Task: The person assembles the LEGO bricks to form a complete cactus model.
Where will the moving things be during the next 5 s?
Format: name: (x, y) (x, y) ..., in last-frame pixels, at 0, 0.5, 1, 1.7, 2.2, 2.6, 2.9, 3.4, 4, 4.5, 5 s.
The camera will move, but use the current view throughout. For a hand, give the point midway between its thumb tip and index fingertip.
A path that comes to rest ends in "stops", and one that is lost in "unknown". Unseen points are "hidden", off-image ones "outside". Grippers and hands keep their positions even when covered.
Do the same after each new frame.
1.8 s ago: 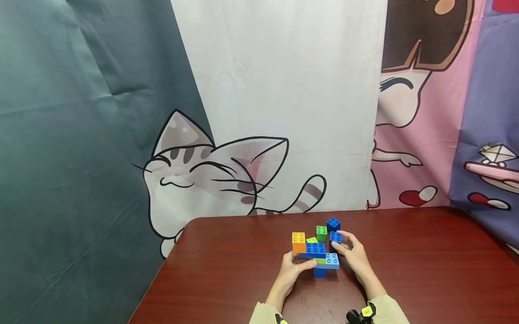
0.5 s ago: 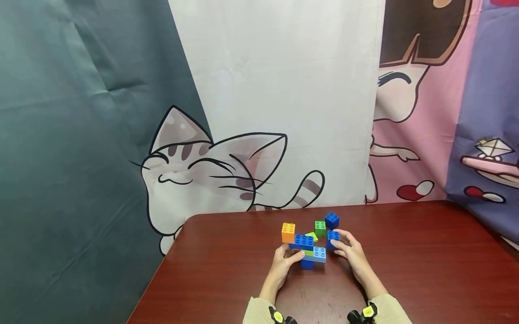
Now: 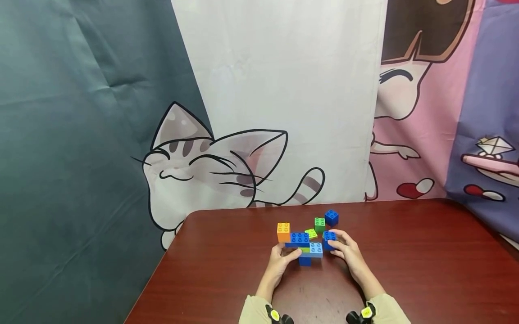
blue square LEGO brick: (329, 240) (328, 241) (329, 241) (328, 239) (328, 235) (327, 234) (327, 226) stops
right hand: (331, 236) (330, 237) (330, 237) (329, 236) (329, 232) (332, 229) (331, 229) (315, 237) (312, 233) (312, 234) (316, 233)

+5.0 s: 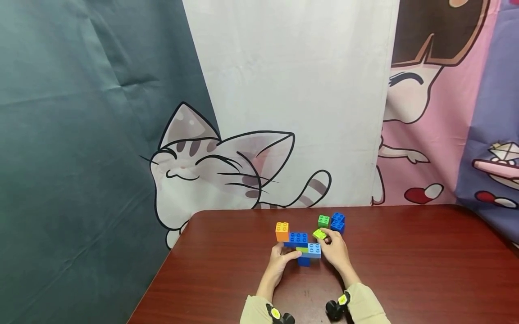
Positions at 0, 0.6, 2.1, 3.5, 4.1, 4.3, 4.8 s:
flat lime green LEGO brick: (319, 235) (324, 240) (320, 246) stops

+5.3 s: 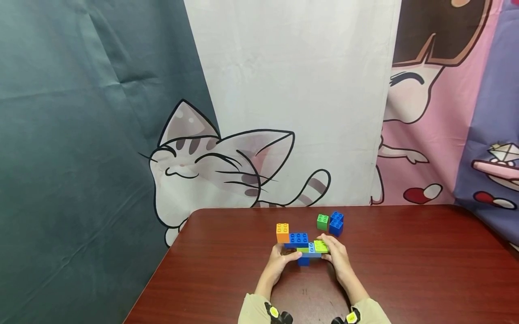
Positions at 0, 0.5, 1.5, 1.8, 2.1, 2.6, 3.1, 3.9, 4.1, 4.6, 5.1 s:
blue square LEGO brick: (336, 228) (336, 228) (336, 227) (337, 228) (334, 230) (333, 233) (328, 231) (320, 224) stops
right hand: (320, 238) (339, 234) (342, 227) (343, 227) (339, 229) (338, 230) (332, 225) (324, 218) stops

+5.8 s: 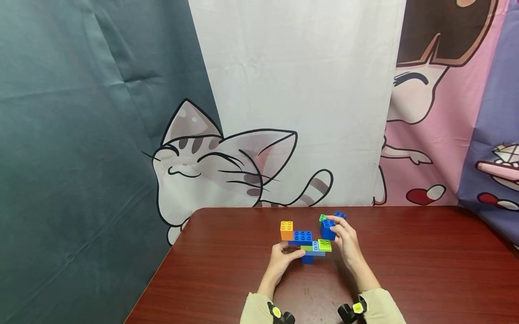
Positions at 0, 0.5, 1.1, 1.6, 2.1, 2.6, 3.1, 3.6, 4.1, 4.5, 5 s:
blue square LEGO brick: (328, 229) (331, 234) (330, 236) (331, 235) (331, 235) (331, 236) (330, 236) (331, 236) (331, 236) (331, 238) (332, 241)
right hand: (328, 221) (329, 227) (329, 232) (330, 232) (330, 232) (328, 233) (329, 232) (328, 231) (339, 229) (346, 230) (348, 223)

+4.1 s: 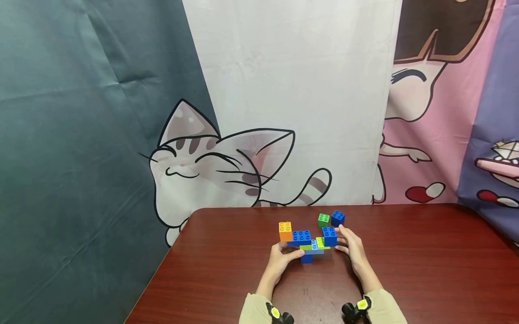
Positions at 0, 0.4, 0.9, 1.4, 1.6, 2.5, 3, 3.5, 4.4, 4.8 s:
blue square LEGO brick: (329, 236) (330, 237) (331, 240) (331, 240) (331, 241) (331, 242) (331, 242) (331, 246) hidden hidden
blue square LEGO brick: (337, 218) (337, 218) (337, 218) (338, 218) (339, 220) (345, 222) (328, 210) (310, 224) (304, 232) (305, 232)
right hand: (337, 228) (345, 229) (347, 222) (344, 219) (345, 220) (353, 220) (333, 208) (313, 222) (305, 229) (305, 228)

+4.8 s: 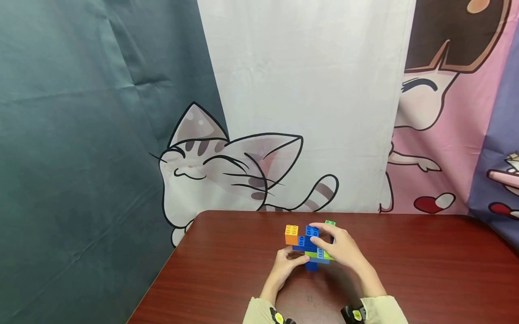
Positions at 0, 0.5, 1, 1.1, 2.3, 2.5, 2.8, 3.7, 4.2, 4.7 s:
right hand: (310, 234) (311, 234) (309, 234) (309, 234) (310, 234) (309, 234) (318, 226) (336, 235) (336, 241) (336, 241)

